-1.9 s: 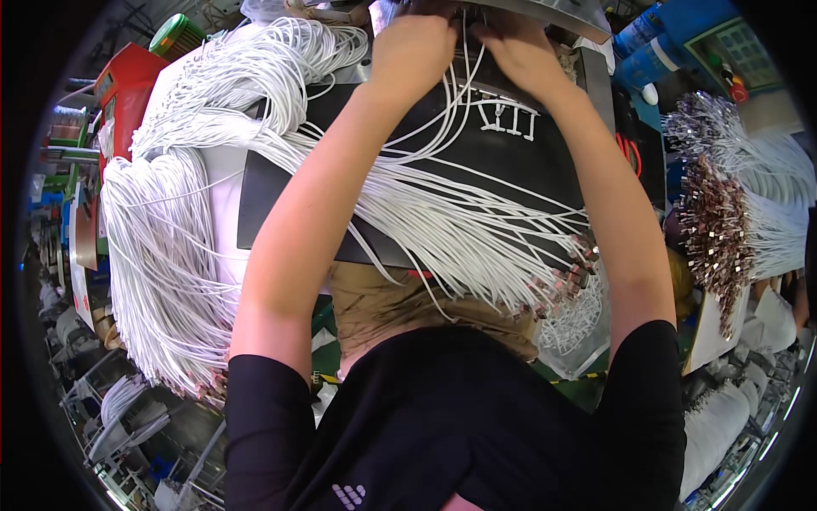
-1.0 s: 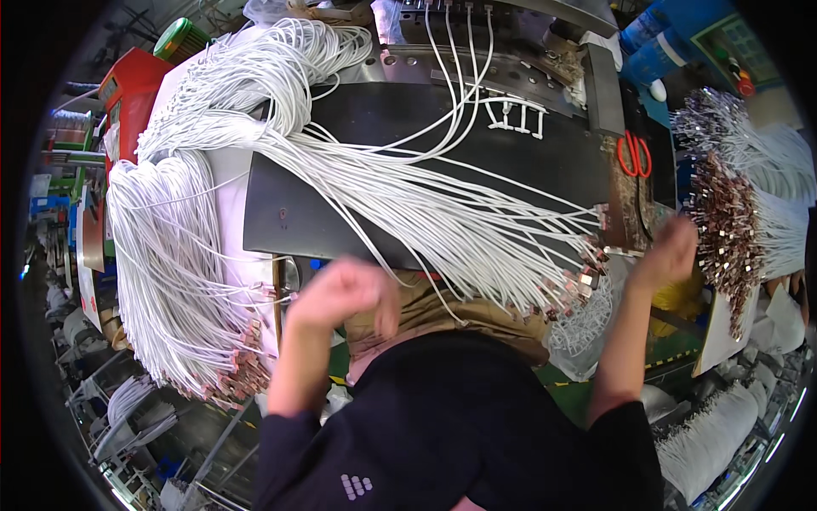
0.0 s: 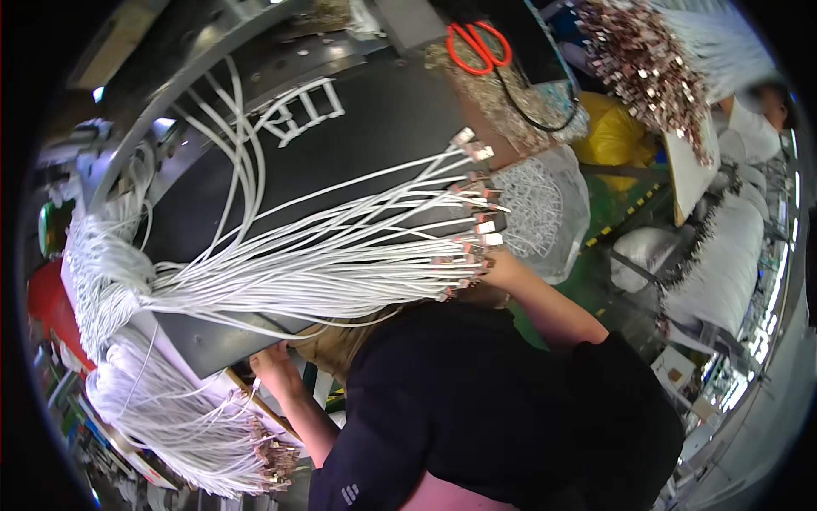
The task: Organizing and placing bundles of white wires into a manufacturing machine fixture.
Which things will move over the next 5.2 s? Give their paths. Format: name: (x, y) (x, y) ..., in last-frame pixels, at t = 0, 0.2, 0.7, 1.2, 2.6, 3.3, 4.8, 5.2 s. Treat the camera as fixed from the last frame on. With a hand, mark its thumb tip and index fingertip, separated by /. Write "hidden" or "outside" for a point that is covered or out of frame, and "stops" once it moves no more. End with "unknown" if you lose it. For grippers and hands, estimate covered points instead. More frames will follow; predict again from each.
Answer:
large bundle of white cables: (332, 262) (332, 262) (332, 262) (317, 237) (330, 242) stops
set of four white cables: hidden hidden hidden hidden (329, 279) (297, 204) (328, 212) (331, 213)
metal fixture bar: (294, 87) (294, 87) (294, 87) (294, 87) (294, 87) (294, 87) (316, 119) (324, 118)
left hand: (251, 338)/(255, 326) (261, 330)/(279, 325) (371, 270)/(347, 225) (232, 249)/(214, 229) (294, 251)/(310, 265) (269, 134)/(288, 124) (317, 150)/(328, 161) (323, 152)/(336, 161)
right hand: (462, 278)/(459, 253) (464, 265)/(459, 235) (330, 146)/(313, 125) (541, 198)/(540, 198) (340, 204)/(338, 185) (350, 145)/(337, 122) (345, 135)/(338, 114) (350, 145)/(352, 116)

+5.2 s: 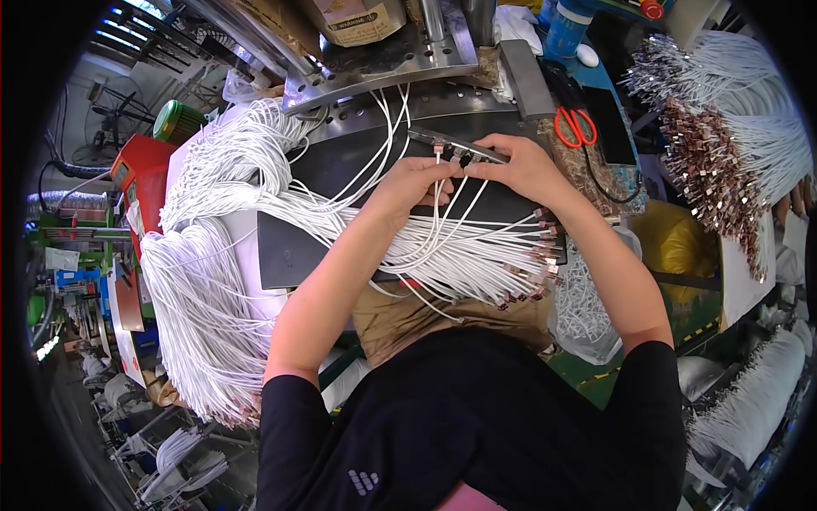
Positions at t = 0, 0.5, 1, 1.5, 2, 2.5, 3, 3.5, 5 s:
set of four white cables: (387, 134) (387, 134) (387, 134) (387, 134) (394, 144) (315, 156) hidden hidden hidden
set of four white cables: (443, 211) (442, 213) (445, 208) (450, 214) (468, 219) (468, 219) (469, 204) (402, 88) (403, 122)
metal fixture bar: (462, 144) (467, 137) (473, 135) (468, 148) (459, 164) (459, 164) (459, 164) (398, 49) (375, 56)
left hand: (454, 168)/(459, 179) (449, 161)/(456, 176) (433, 157)/(440, 172) (442, 162)/(446, 181) (415, 85)/(400, 89) (278, 99)/(271, 92) (468, 234)/(461, 225) (436, 123)/(420, 133) (380, 192)/(381, 202)
right hand: (472, 171)/(478, 155) (476, 165)/(476, 151) (484, 161)/(485, 148) (483, 171)/(483, 156) (436, 58)/(437, 43) (415, 25)/(426, 15) (502, 153)/(494, 138) (440, 40)/(444, 34) (558, 116)/(550, 100)

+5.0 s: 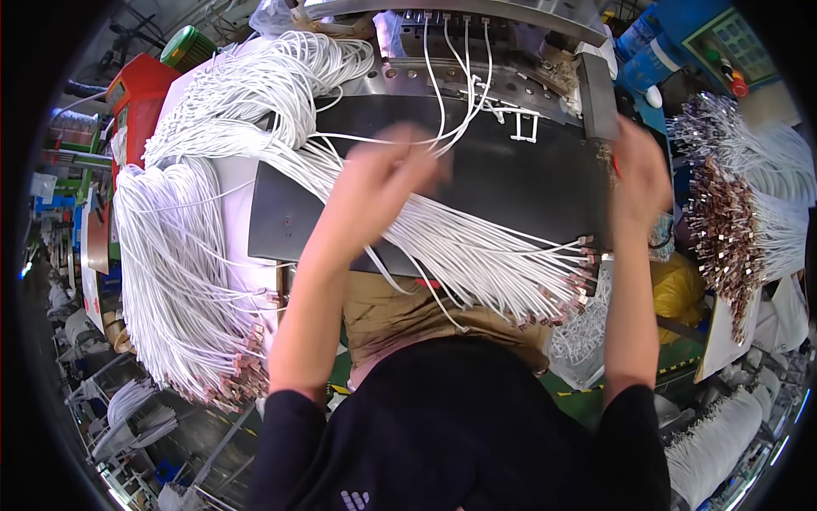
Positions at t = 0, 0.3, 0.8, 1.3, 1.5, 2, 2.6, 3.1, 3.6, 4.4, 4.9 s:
large bundle of white cables: (434, 243) (434, 243) (434, 243) (434, 243) (434, 243) (458, 217) (449, 236) stops
set of four white cables: hidden hidden hidden hidden hidden hidden (529, 184) (485, 131) (485, 122) (499, 179) (473, 188)
metal fixture bar: (523, 102) (523, 102) (523, 102) (523, 102) (523, 102) (523, 102) (523, 102) (523, 102) (523, 102) (523, 102) (509, 116)
white plastic molding runner: (513, 118) (513, 118) (513, 118) (513, 118) (513, 118) (559, 172) hidden hidden hidden hidden hidden
left hand: (424, 170)/(419, 182) (349, 281)/(362, 292) (343, 273)/(355, 275) (351, 277)/(369, 289) (365, 295)/(372, 288) (461, 184)/(466, 151) (476, 182)/(460, 173) (392, 116)/(388, 120) (420, 111)/(405, 116) (522, 158)/(532, 169) (499, 141)/(498, 144)
right hand: (632, 149)/(625, 128) (552, 315)/(556, 305) (536, 330)/(542, 313) (556, 319)/(558, 303) (621, 281)/(608, 286) (606, 178)/(583, 167) (576, 260)/(606, 222) (538, 187)/(541, 154) (531, 174)/(536, 135) (552, 159)/(538, 148) (530, 140)/(525, 109)

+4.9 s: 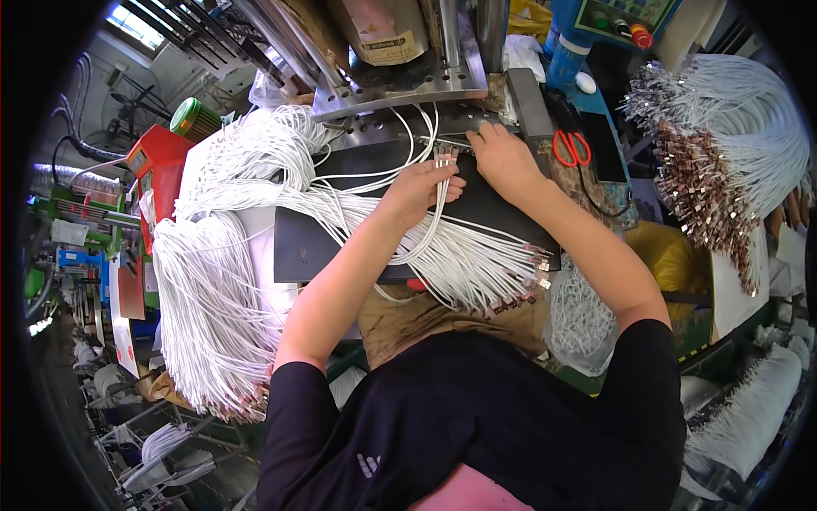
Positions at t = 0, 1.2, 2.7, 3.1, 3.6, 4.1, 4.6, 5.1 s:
set of four white cables: (423, 134) (423, 134) (423, 134) (418, 146) (417, 150) hidden hidden hidden
set of four white cables: (438, 204) (445, 210) (449, 218) (459, 218) (459, 218) (459, 218) (441, 176) (396, 92)
metal fixture bar: (457, 143) (469, 158) (472, 164) (465, 169) (465, 169) (465, 169) (437, 141) hidden
metal fixture bar: hidden hidden hidden hidden hidden (420, 118) (457, 123) (457, 123)
white plastic molding runner: hidden hidden hidden hidden hidden (429, 128) (449, 139) (449, 139)
left hand: (452, 165)/(455, 167) (461, 176)/(463, 183) (445, 179)/(443, 191) (429, 110)/(412, 112) (426, 107)/(413, 113) (228, 142)/(224, 149) (465, 213)/(453, 209) (426, 108)/(412, 118)
right hand: (481, 158)/(470, 134) (473, 170)/(472, 161) (480, 185)/(483, 172) (457, 108)/(461, 90) (435, 43)/(438, 35) (454, 114)/(458, 99) (483, 150)/(477, 130) (438, 43)/(442, 49)

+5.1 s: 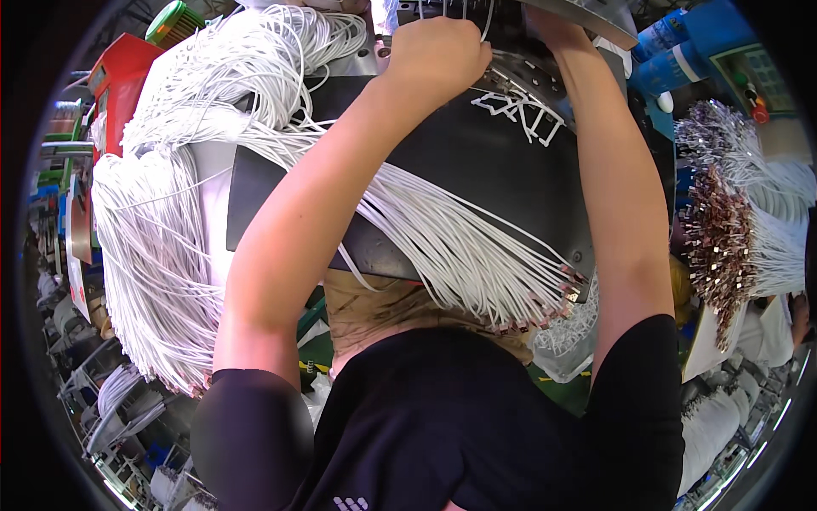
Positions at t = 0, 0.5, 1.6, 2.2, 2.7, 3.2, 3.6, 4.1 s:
large bundle of white cables: (434, 230) (434, 230) (434, 230) (434, 230) (434, 230) (434, 230) (457, 234) (440, 214)
set of four white cables: (453, 19) (454, 93) (456, 87) (461, 92) stops
left hand: (486, 54)/(460, 59) (495, 40)/(472, 52) (453, 20)/outside (321, 271)/(338, 278) (314, 264)/(320, 261) (321, 276)/(333, 279) (461, 221)/(478, 179) (380, 150)/(377, 136)
right hand: outside outside (483, 29)/(497, 7) (540, 312)/(541, 306) (507, 317)/(525, 294) (538, 312)/(537, 295) (547, 135)/(548, 114) (596, 304)/(600, 303)

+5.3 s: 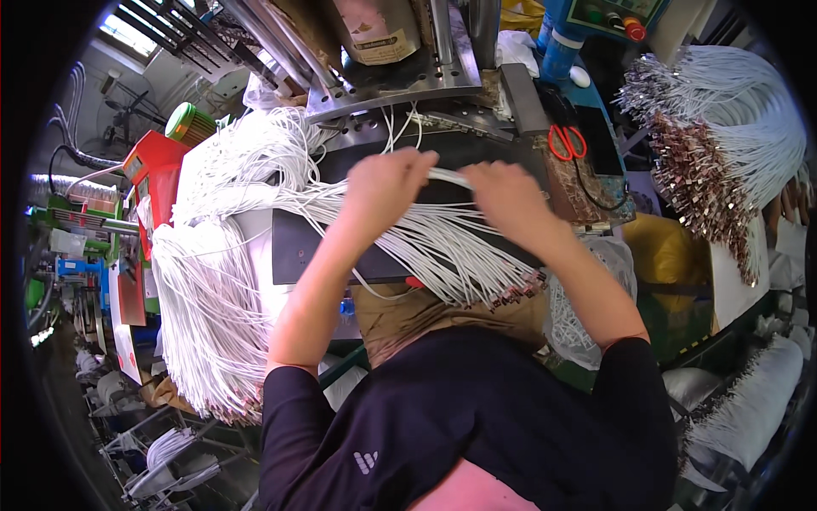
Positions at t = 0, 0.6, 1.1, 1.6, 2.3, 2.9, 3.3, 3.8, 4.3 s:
set of four white cables: (444, 176) (434, 215) (436, 203) (441, 210) (440, 206) (443, 203) (442, 202) (452, 205) (449, 193)
metal fixture bar: (462, 124) (462, 124) (458, 131) (461, 152) (458, 146) (460, 149) (460, 148) (456, 162) (448, 164)
left hand: (427, 171)/(415, 179) (462, 164)/(472, 174) (457, 169)/(456, 175) (468, 180)/(462, 186) (455, 169)/(457, 179) (450, 176)/(447, 186) (434, 173)/(432, 185) (441, 172)/(425, 179) (485, 193)/(471, 193)
right hand: (488, 190)/(479, 173) (462, 155)/(452, 134) (476, 148)/(466, 143) (477, 149)/(463, 149) (471, 159)/(468, 149) (470, 169)/(470, 155) (472, 169)/(472, 153) (467, 167)/(469, 165) (473, 151)/(475, 164)

